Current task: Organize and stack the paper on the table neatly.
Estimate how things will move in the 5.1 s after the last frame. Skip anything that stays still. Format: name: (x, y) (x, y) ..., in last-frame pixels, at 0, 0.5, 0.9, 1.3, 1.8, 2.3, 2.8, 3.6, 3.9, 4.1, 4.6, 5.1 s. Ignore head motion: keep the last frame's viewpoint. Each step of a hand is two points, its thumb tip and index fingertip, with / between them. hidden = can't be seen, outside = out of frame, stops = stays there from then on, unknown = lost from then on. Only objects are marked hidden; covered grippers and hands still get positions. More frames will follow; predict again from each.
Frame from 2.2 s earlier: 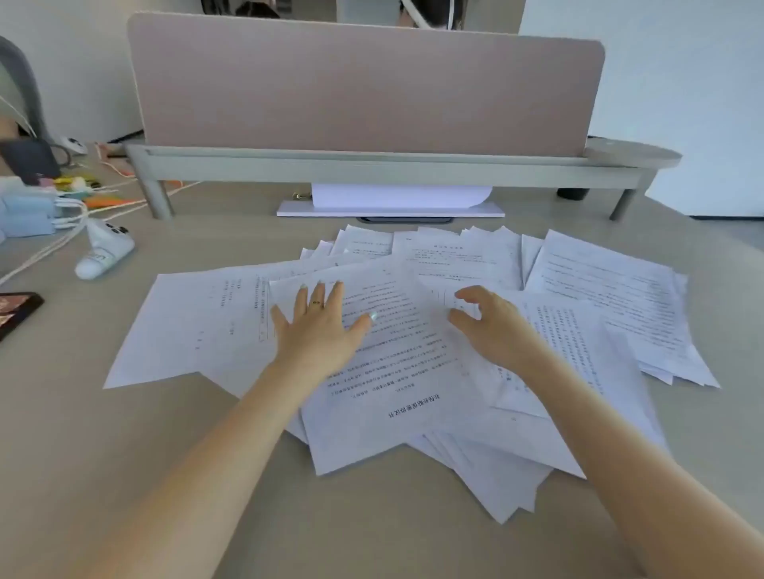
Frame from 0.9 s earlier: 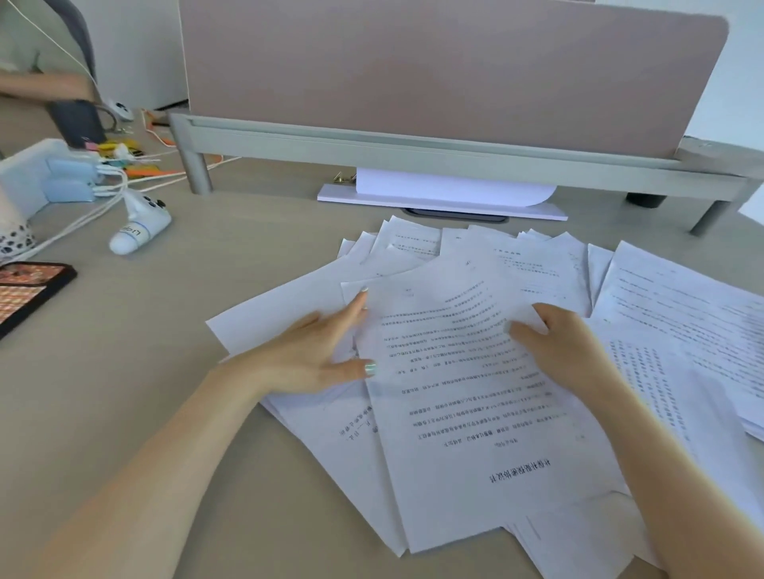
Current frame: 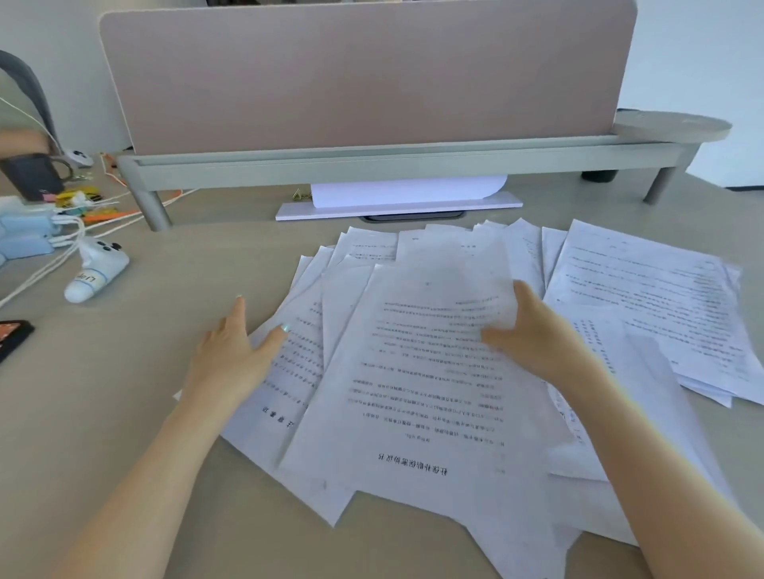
stack of printed white paper sheets: (412, 382) (398, 382) (383, 383) (391, 393) (396, 417) (397, 420) (404, 432) (327, 338) (317, 319) (294, 317) (324, 298) (453, 317)
left hand: (281, 323)/(239, 291) (320, 355)/(324, 347) (303, 354)/(297, 356) (317, 336)/(290, 369) (307, 337)/(267, 355) (322, 358)/(315, 361) (348, 339)/(332, 345) (268, 317)/(273, 306) (259, 297)/(261, 284) (215, 300)/(217, 296) (259, 302)/(277, 306) (357, 281)/(340, 267)
right hand: (483, 326)/(491, 291) (471, 312)/(481, 276) (514, 323)/(530, 310) (505, 310)/(512, 295) (496, 335)/(510, 325) (493, 342)/(513, 341) (496, 367)/(506, 344) (467, 354)/(470, 326) (473, 379)/(483, 365) (480, 373)/(486, 366) (551, 300)/(558, 281) (541, 291)/(551, 277)

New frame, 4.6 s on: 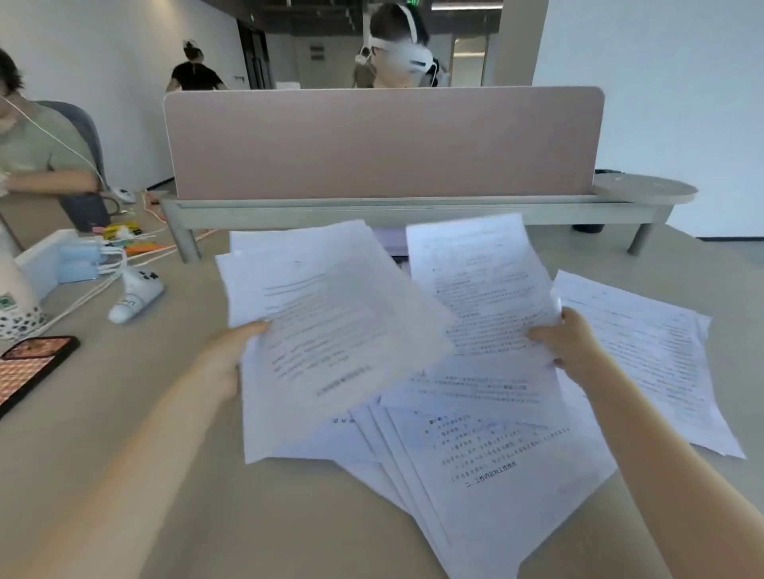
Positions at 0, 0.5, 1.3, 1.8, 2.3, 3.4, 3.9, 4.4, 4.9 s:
stack of printed white paper sheets: (328, 328) (441, 350) (401, 351) (373, 354) (264, 307) (418, 282) (446, 276) (457, 263) (493, 348)
left hand: (272, 329)/(288, 333) (358, 314)/(344, 302) (361, 315)/(363, 321) (324, 347)/(322, 333) (222, 325)/(219, 329) (359, 263)/(357, 247) (384, 230)/(380, 216) (382, 241)/(395, 236) (442, 383)/(422, 359)
right hand: (528, 338)/(536, 322) (517, 330)/(529, 318) (468, 358)/(471, 340) (485, 350)/(494, 328) (523, 353)/(531, 335) (466, 287)/(459, 269) (509, 255)/(500, 245) (499, 293)/(498, 287) (537, 344)/(538, 342)

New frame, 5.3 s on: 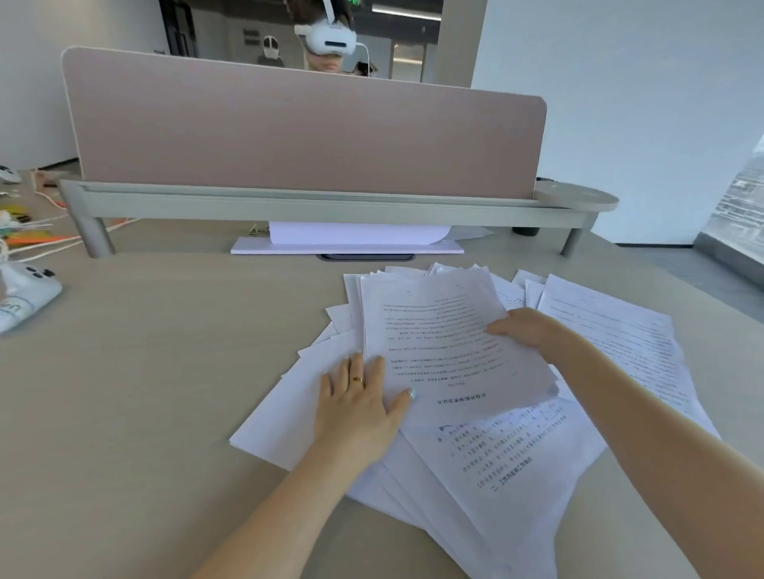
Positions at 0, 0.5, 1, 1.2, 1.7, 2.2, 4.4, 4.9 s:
stack of printed white paper sheets: (444, 346) (472, 392) (450, 399) (450, 399) (444, 400) (445, 402) hidden (358, 285)
left hand: (404, 386)/(378, 351) (365, 333)/(326, 316) (329, 325)/(330, 344) (372, 342)/(359, 337) (316, 335)/(306, 342) (306, 344)/(307, 360) unknown
right hand: (488, 332)/(489, 334) (515, 361)/(506, 341) (508, 362)/(506, 335) (508, 363)/(505, 334) (509, 362)/(505, 336) (509, 363)/(507, 335) (543, 322)/(517, 349) (502, 325)/(464, 354)

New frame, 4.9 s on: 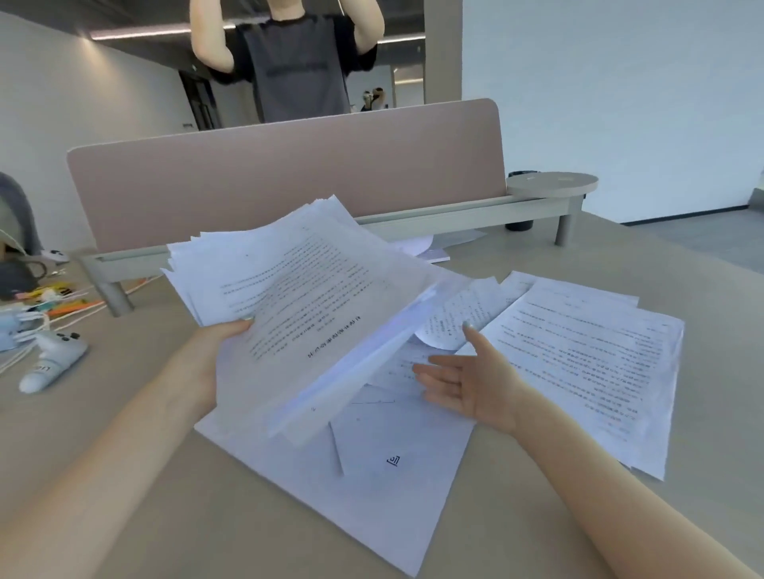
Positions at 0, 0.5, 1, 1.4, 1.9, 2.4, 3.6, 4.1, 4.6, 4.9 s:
stack of printed white paper sheets: (304, 310) (296, 405) (307, 422) (305, 423) (305, 429) (265, 383) (491, 356) (491, 344) (391, 357) (394, 353)
left hand: (259, 320)/(276, 311) (231, 410)/(231, 410) (241, 420)/(240, 396) (230, 408)/(238, 395) (222, 385)/(242, 390) (197, 398)/(211, 386) (416, 301)/(407, 316) (437, 322)/(438, 316) (353, 330)/(338, 332) (320, 315)/(321, 321)
right hand: (455, 328)/(425, 362) (413, 333)/(412, 321) (429, 331)/(424, 327) (380, 302)/(370, 316) (408, 388)/(375, 411) (520, 347)/(542, 335) (557, 331)/(584, 308) (544, 317)/(570, 299) (490, 343)/(492, 329) (470, 346)/(466, 345)

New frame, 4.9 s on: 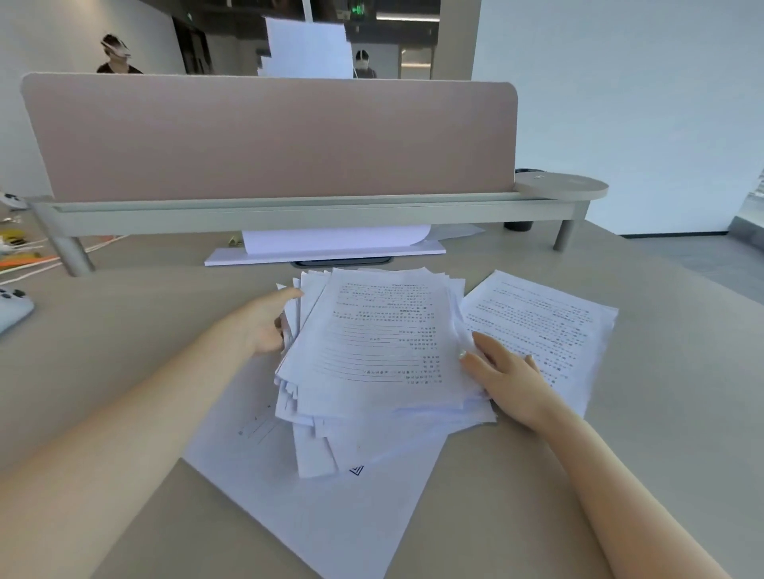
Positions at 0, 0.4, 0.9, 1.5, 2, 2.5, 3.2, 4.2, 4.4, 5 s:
stack of printed white paper sheets: (382, 346) (377, 345) (328, 417) (343, 428) (332, 419) (301, 344) (317, 409) (401, 415) (406, 407) (368, 423)
left hand: (306, 297)/(306, 303) (322, 330)/(314, 334) (271, 433)/(272, 398) (200, 390)/(221, 404) (251, 421)/(253, 407) (211, 363)/(231, 353) (243, 411)/(206, 362) (263, 389)/(282, 360) (255, 355)/(249, 331) (272, 368)/(245, 315)
right hand: (467, 348)/(459, 345) (467, 345)/(456, 333) (470, 337)/(457, 331) (428, 397)/(420, 377) (456, 357)/(448, 360) (375, 417)/(360, 438) (392, 346)/(404, 367) (455, 371)/(440, 360) (462, 363)/(446, 359) (417, 358)/(406, 354)

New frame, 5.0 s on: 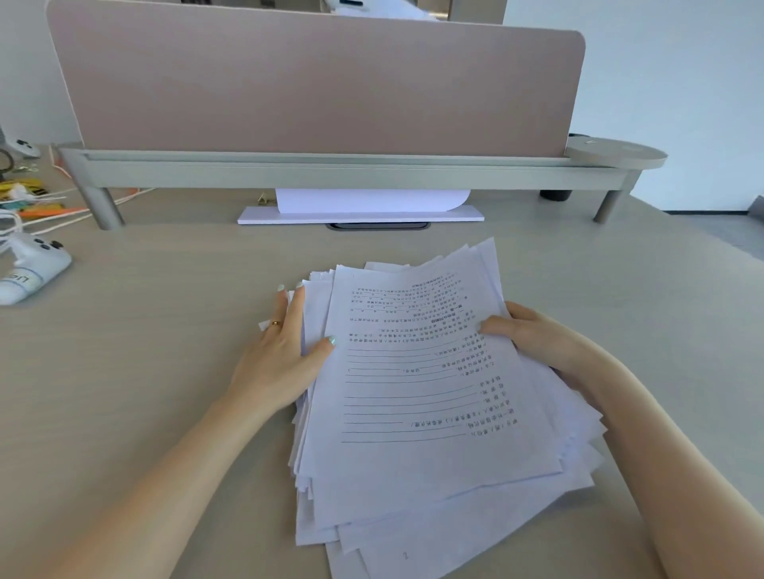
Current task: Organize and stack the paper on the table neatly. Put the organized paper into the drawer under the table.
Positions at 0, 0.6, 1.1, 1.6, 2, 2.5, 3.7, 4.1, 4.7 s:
stack of printed white paper sheets: (430, 388) (425, 401) (521, 417) (589, 451) (625, 462) outside outside outside outside
left hand: (331, 331)/(301, 276) (339, 343)/(318, 278) (441, 327)/(401, 299) (536, 335)/(500, 285) (564, 336)/(522, 286) (740, 122)/(721, 118) outside outside outside
right hand: (480, 327)/(467, 322) (475, 310)/(461, 318) (604, 377)/(588, 364) (697, 413)/(668, 402) (740, 446)/(717, 424) outside outside outside outside

